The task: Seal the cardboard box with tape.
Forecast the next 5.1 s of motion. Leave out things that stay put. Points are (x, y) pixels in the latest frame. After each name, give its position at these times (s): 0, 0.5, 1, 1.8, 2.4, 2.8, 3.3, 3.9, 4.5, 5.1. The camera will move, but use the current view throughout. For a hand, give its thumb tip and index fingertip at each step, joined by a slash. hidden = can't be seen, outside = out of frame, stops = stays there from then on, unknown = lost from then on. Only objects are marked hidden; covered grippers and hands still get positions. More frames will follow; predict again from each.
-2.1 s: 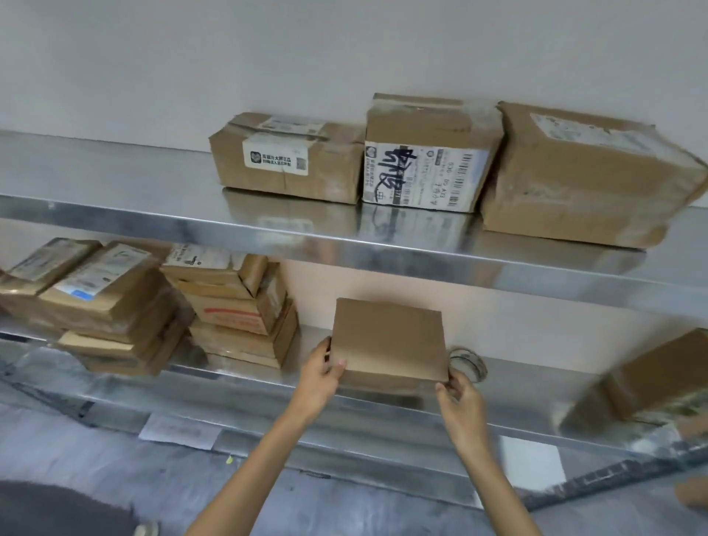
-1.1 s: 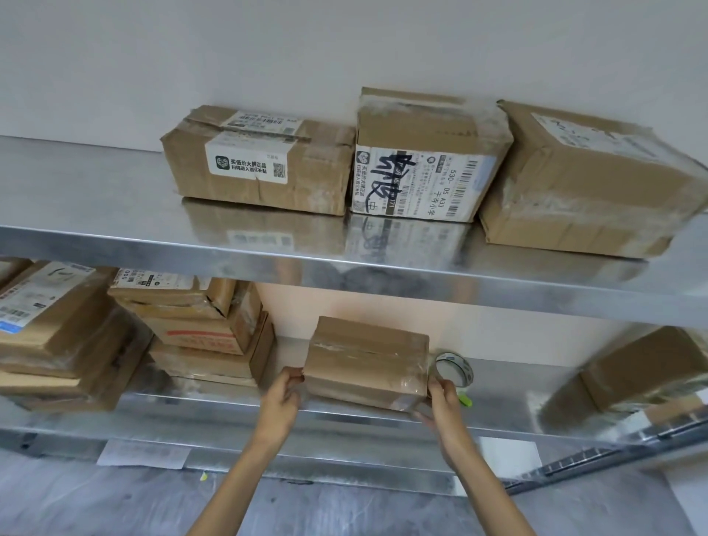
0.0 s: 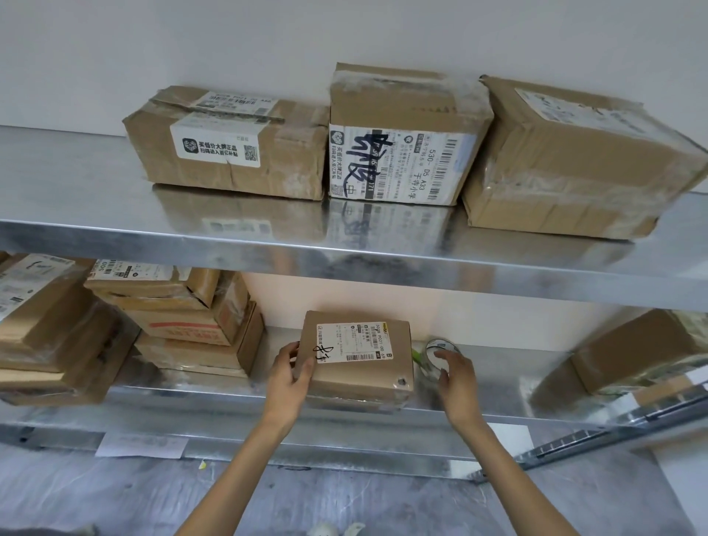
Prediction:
roll of clear tape: (440, 357) (451, 342) (413, 311) (390, 319) (405, 340) (402, 345) (413, 388) (413, 435) (409, 423) (411, 424)
left hand: (311, 357)/(308, 342) (320, 354)/(310, 328) (414, 305)/(415, 301) (382, 285)/(388, 296) (391, 288)/(400, 292) (400, 282)/(400, 282) (412, 283)/(415, 288) (399, 313)/(408, 319) (399, 305)/(404, 311) (402, 309)/(403, 313)
right hand: (447, 380)/(438, 362) (443, 361)/(449, 366) (408, 315)/(413, 326) (382, 319)/(371, 336) (404, 311)/(389, 339) (402, 339)/(384, 358) (428, 364)/(398, 398) (423, 400)/(399, 445) (419, 392)/(395, 430) (416, 392)/(398, 430)

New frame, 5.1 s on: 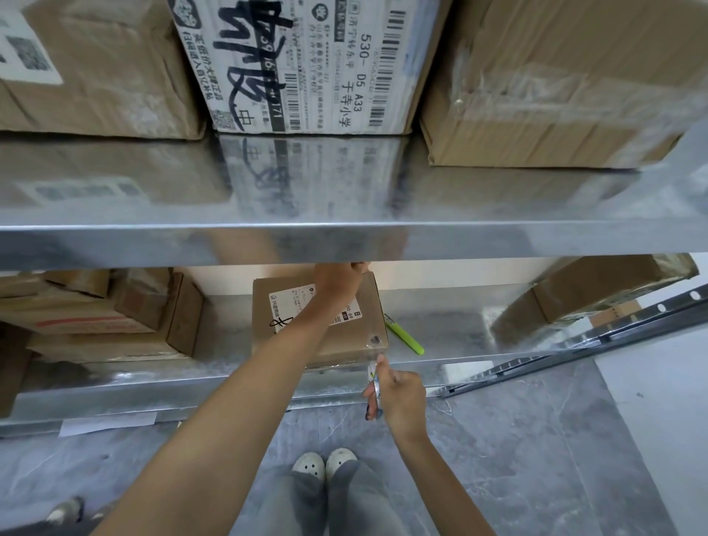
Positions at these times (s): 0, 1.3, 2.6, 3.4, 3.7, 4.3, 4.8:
roll of clear tape: (376, 389) (380, 401) (380, 394) (388, 341) (388, 394) (379, 393) (382, 389)
left hand: (360, 261)/(362, 264) (386, 351)/(365, 279) (355, 378)/(354, 313) (338, 303)/(334, 294) (339, 299)/(334, 296) (337, 292)/(337, 289) (337, 282)/(336, 279)
right hand: (380, 354)/(363, 397) (384, 363)/(369, 404) (384, 357)/(372, 399) (391, 313)/(370, 340) (393, 354)/(372, 396) (383, 355)/(365, 394) (381, 346)/(369, 382)

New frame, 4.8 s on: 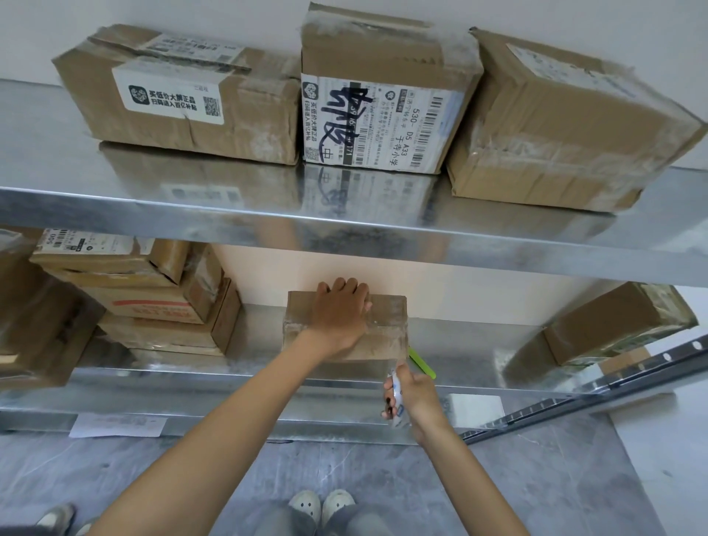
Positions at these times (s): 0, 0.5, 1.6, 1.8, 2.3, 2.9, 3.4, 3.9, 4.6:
small brown cardboard box: (345, 326) (341, 327) (341, 330) (343, 331) (348, 355) (348, 341) (347, 337) (343, 340) (340, 342)
roll of clear tape: (396, 398) (395, 389) (394, 382) (400, 384) (415, 349) (409, 385) (402, 403) (398, 408) (396, 406)
left hand: (363, 297)/(362, 297) (405, 340)/(383, 296) (382, 285)/(380, 293) (392, 345)/(383, 292) (383, 328)/(371, 308) (370, 307)/(352, 313) (370, 299)/(355, 300) (362, 298)/(355, 300) (392, 297)/(384, 304)
right hand: (398, 359)/(384, 389) (394, 349)/(383, 384) (394, 346)/(383, 377) (399, 343)/(389, 377) (425, 330)/(404, 353) (414, 352)/(397, 384) (407, 368)/(391, 408) (397, 367)/(389, 406) (396, 365)/(388, 403)

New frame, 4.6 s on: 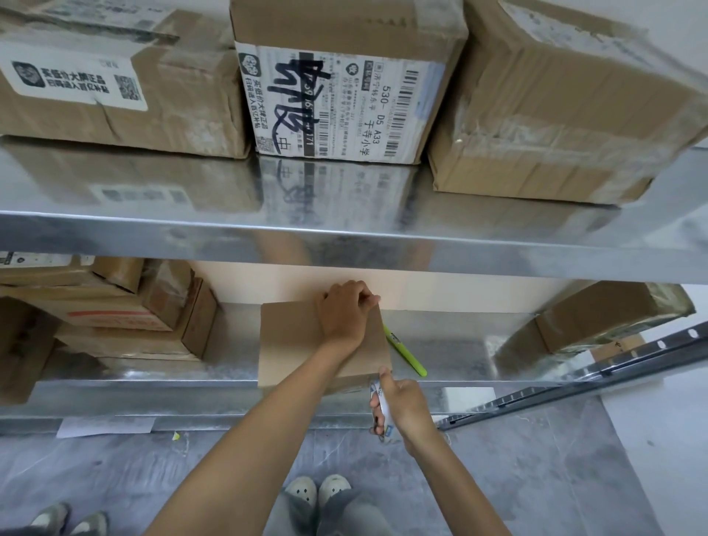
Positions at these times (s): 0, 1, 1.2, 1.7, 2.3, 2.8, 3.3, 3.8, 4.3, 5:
small brown cardboard box: (323, 343) (328, 344) (327, 343) (331, 333) (331, 327) (329, 320) (326, 329) (323, 327) (321, 333) (321, 333)
roll of clear tape: (382, 410) (393, 351) (389, 363) (389, 386) (388, 401) (381, 392) (379, 394) (378, 389) (377, 385) (384, 390)
left hand: (376, 293)/(369, 300) (359, 325)/(351, 317) (353, 307)/(339, 310) (354, 297)/(340, 298) (354, 292)/(341, 291) (353, 281)/(340, 292) (389, 319)/(372, 293) (370, 282)/(373, 277) (382, 408)/(365, 393) (402, 397)/(374, 375)
right hand: (381, 367)/(373, 408) (402, 318)/(375, 351) (394, 330)/(377, 363) (390, 349)/(378, 387) (387, 355)/(378, 402) (381, 347)/(375, 390) (377, 349)/(369, 392) (371, 346)/(357, 378) (371, 356)/(358, 375) (365, 320)/(371, 294)

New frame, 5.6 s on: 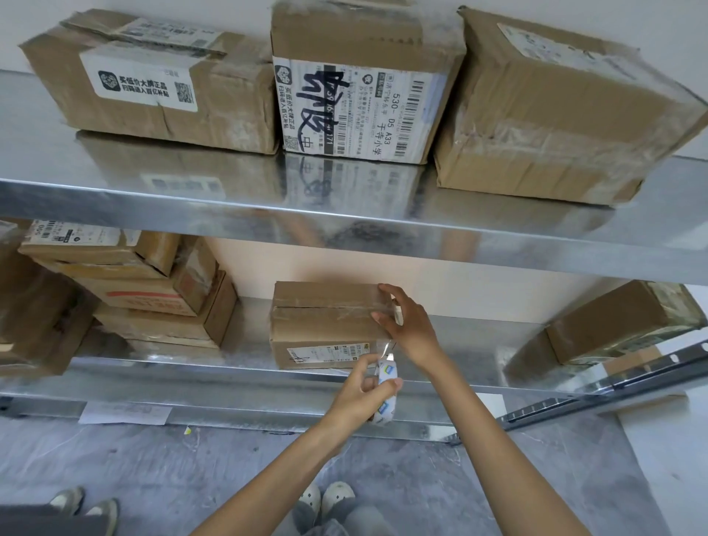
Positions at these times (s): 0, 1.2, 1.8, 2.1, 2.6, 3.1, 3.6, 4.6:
green utility knife: hidden (412, 334) (438, 320) (439, 312) (435, 318) (407, 334) (396, 336) (380, 324)
left hand: (404, 380)/(390, 359) (383, 364)/(389, 374) (382, 359)/(389, 365) (382, 360)/(385, 365) (390, 371)/(388, 362) stops
right hand: (371, 311)/(378, 288) (423, 346)/(421, 335) (441, 303)/(424, 309) (441, 302)/(431, 300) (441, 318)/(431, 311) (416, 335)/(400, 330) (405, 337)/(389, 333) (370, 346)/(367, 309)

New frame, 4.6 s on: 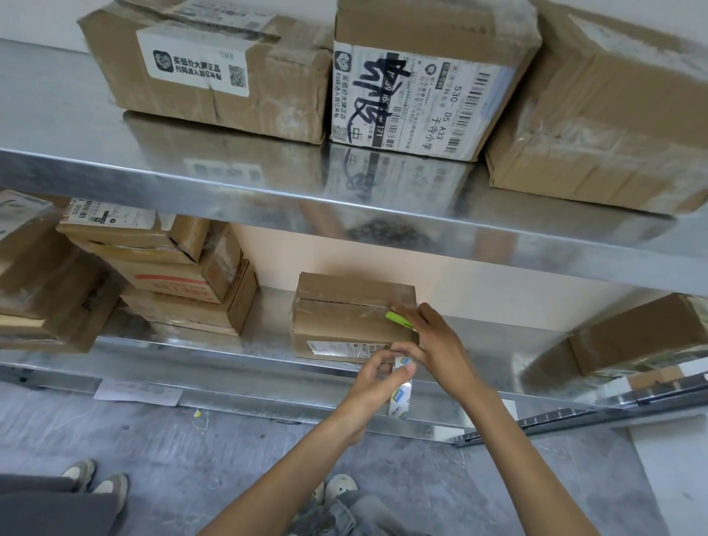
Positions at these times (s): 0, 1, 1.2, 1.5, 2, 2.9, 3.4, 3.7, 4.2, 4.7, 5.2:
roll of clear tape: (400, 389) (401, 393) (400, 394) (401, 393) (400, 393) (391, 404) (390, 400) (388, 402) (394, 394) (388, 326) (385, 323)
green utility knife: (405, 323) (451, 323) (461, 327) (439, 343) (423, 350) (421, 328) (453, 310) (431, 319) (437, 334) hidden hidden
left hand: (415, 367)/(409, 359) (414, 367)/(408, 360) (412, 367)/(408, 359) (415, 365)/(408, 358) (412, 366)/(408, 358) (406, 379)/(402, 369) (405, 377)/(403, 367) (405, 381)/(401, 368) (411, 390)/(403, 363) (416, 343)/(402, 299) (410, 345)/(389, 285)
right hand: (393, 344)/(392, 307) (442, 307)/(455, 327) (452, 319)/(447, 330) (431, 337)/(424, 345) (413, 346)/(410, 354) (395, 343)/(395, 303) (452, 319)/(446, 318) (442, 343)/(430, 316) (462, 331)/(454, 314) (402, 299)/(397, 297) (402, 302)/(402, 300)

